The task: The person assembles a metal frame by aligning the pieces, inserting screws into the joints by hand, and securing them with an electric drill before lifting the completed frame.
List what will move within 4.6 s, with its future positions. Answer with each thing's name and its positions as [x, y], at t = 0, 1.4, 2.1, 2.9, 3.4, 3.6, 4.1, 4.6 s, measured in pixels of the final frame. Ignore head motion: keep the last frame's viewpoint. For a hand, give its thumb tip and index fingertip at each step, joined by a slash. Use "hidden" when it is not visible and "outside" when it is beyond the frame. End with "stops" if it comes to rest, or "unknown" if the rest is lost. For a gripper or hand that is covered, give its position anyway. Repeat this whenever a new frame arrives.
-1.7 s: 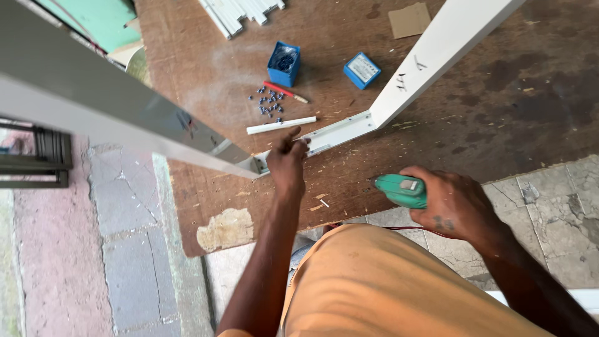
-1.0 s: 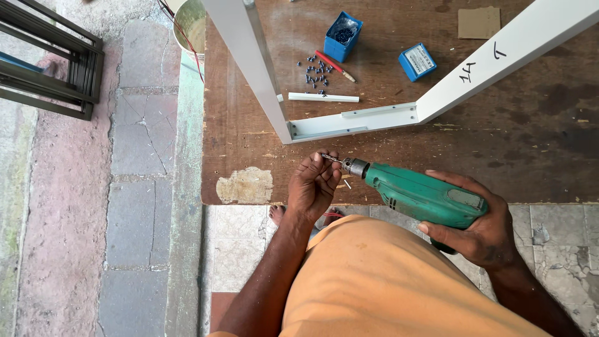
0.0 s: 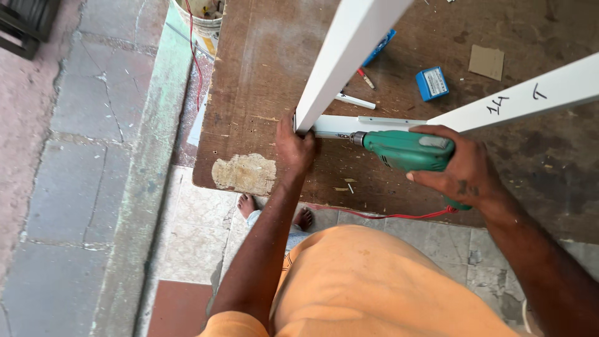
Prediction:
green electric drill: [408, 151] [358, 128] [351, 121] [462, 223] [484, 228] [487, 231] [486, 236] [474, 227]
white rectangular metal frame: [510, 103] [416, 69] [406, 66] [559, 88] outside outside outside [535, 118]
left hand: [310, 131]/[294, 110] [313, 134]/[297, 108] [312, 132]/[296, 109] [354, 108]/[326, 71] outside outside outside [314, 77]/[309, 57]
right hand: [412, 179]/[417, 133] [381, 142]/[348, 109] [376, 134]/[343, 97] [460, 245]/[469, 213] [479, 252]/[491, 219] [478, 255]/[495, 224] [473, 255]/[494, 223] [470, 249]/[483, 215]

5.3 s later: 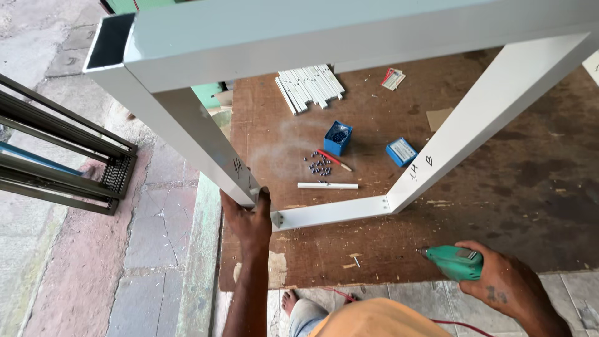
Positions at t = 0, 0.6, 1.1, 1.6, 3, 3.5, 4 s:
green electric drill: [455, 262] [453, 253] [454, 254] [455, 256] [455, 260] [454, 265] [420, 248]
short white strip: [328, 184] [328, 184] [343, 179] [347, 178] [328, 204] stops
small dark screw: hidden hidden hidden hidden hidden [331, 190] [335, 211]
left hand: [264, 189]/[235, 175] [341, 180]/[345, 171] [340, 183]/[340, 180] [342, 180]/[348, 174] [321, 178]/[328, 178] [331, 195]/[330, 192] [323, 208]/[331, 209]
right hand: [461, 291]/[465, 250] [461, 280]/[462, 239] [464, 281]/[461, 242] [461, 280]/[461, 243] [456, 287]/[462, 247] [457, 293]/[459, 248] [424, 275]/[424, 230]

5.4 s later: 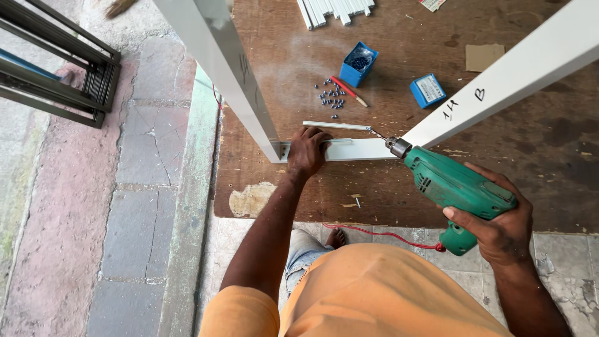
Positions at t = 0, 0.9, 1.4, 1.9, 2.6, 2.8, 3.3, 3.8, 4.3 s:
green electric drill: [455, 185] [382, 128] [378, 125] [348, 110] [345, 110] [344, 115] [397, 143] [428, 195] [431, 195]
small dark screw: [373, 131] [327, 137] [328, 136] [320, 131] hidden hidden hidden hidden hidden
left hand: [330, 142]/[330, 137] [332, 141]/[332, 136] [334, 141]/[333, 136] [332, 139]/[332, 134] [332, 137]/[334, 134] [332, 137]/[335, 134] [332, 136]/[335, 129] [338, 113]/[342, 109] [350, 105]/[347, 105]
right hand: [451, 210]/[466, 168] [388, 155]/[389, 113] [385, 150]/[384, 110] [364, 130]/[346, 94] [364, 129]/[343, 103] [363, 132]/[341, 103] [411, 174]/[409, 126] [431, 222]/[436, 182] [435, 221]/[438, 178]

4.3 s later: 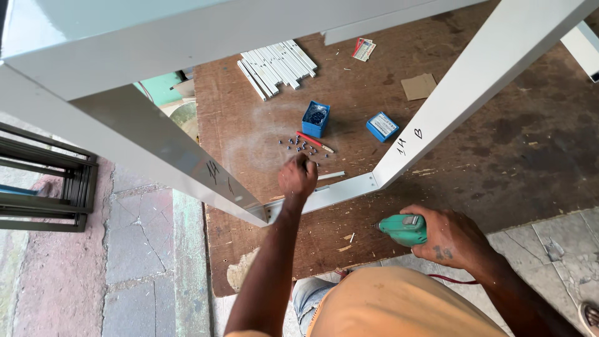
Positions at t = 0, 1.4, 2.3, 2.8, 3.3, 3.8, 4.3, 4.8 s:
green electric drill: [403, 229] [396, 229] [294, 195] [284, 195] [284, 197] [273, 200] [256, 203] [418, 229]
white rectangular metal frame: [411, 140] [411, 140] [400, 143] [402, 144] [404, 162] [410, 153] [430, 115] [409, 139]
small dark screw: hidden [308, 208] [250, 216] [250, 216] hidden hidden hidden hidden
left hand: [312, 162]/[309, 162] [299, 211]/[304, 210] [260, 214]/[253, 207] [261, 214]/[252, 208] [262, 220]/[251, 212] [259, 219]/[249, 211] [261, 215]/[253, 206] [264, 226]/[240, 216]
right hand: [415, 253]/[405, 212] [406, 257]/[398, 209] [307, 216]/[293, 181] [298, 215]/[283, 182] [297, 197]/[286, 182] [286, 203]/[273, 189] [275, 200]/[249, 190] [425, 258]/[423, 218]

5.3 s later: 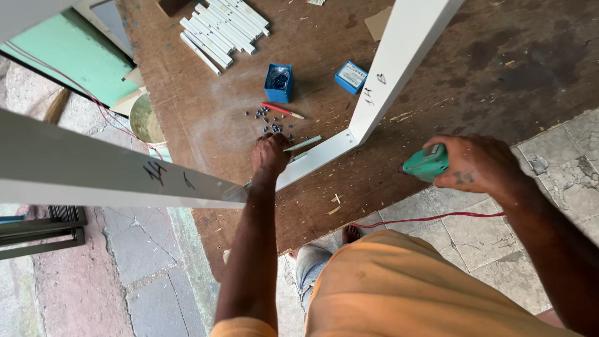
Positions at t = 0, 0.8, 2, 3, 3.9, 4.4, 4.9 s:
green electric drill: [427, 163] [420, 166] [419, 167] [424, 168] [404, 197] [411, 198] [432, 177]
short white strip: [295, 147] [322, 163] stops
small dark screw: hidden hidden hidden hidden [314, 178] [316, 178] [335, 143]
left hand: [288, 152]/[286, 143] [322, 166]/[321, 160] [302, 134]/[304, 129] [287, 123]/[286, 128] [304, 176]/[312, 176] [305, 177]/[312, 175] [309, 172]/[302, 164]
right hand: [435, 186]/[431, 147] [436, 186]/[424, 153] [436, 191]/[423, 154] [443, 189]/[426, 157] [417, 225]/[409, 180] [423, 226]/[415, 180] [437, 203]/[438, 157]

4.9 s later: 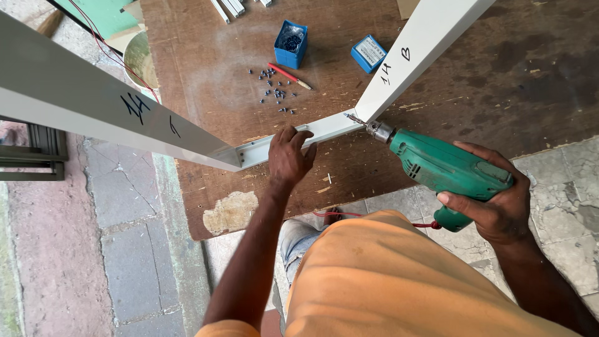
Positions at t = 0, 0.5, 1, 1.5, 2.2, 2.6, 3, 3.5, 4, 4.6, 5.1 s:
green electric drill: [447, 168] [458, 165] [446, 156] [375, 125] [372, 120] [350, 116] [347, 116] [343, 119] [352, 117] [360, 121] [361, 125]
white rectangular metal frame: [396, 64] [396, 64] [396, 64] [396, 64] [396, 64] [396, 64] [396, 64] [396, 64] [396, 64] [396, 64] [432, 70]
short white strip: [329, 135] [330, 135] [331, 135] [327, 137] [328, 138] [327, 137] [327, 138] [325, 140] [319, 141] stops
small dark screw: [350, 116] [363, 113] [360, 113] [310, 138] [312, 139] hidden hidden hidden hidden hidden hidden
left hand: [315, 144]/[309, 135] [317, 144]/[313, 138] [319, 144]/[317, 138] [319, 143]/[319, 137] [322, 143]/[321, 138] [322, 143]/[321, 138] [320, 143]/[319, 139] [320, 145]/[318, 141] [297, 152]/[297, 144] [239, 151]/[226, 159] [229, 141]/[225, 144]
right hand: [447, 196]/[458, 148] [455, 192]/[469, 146] [446, 181]/[458, 135] [375, 150]/[381, 103] [374, 143]/[378, 101] [359, 140]/[355, 95] [360, 139]/[347, 99] [361, 140]/[343, 103] [371, 138]/[352, 99] [375, 144]/[356, 101] [377, 148]/[358, 104]

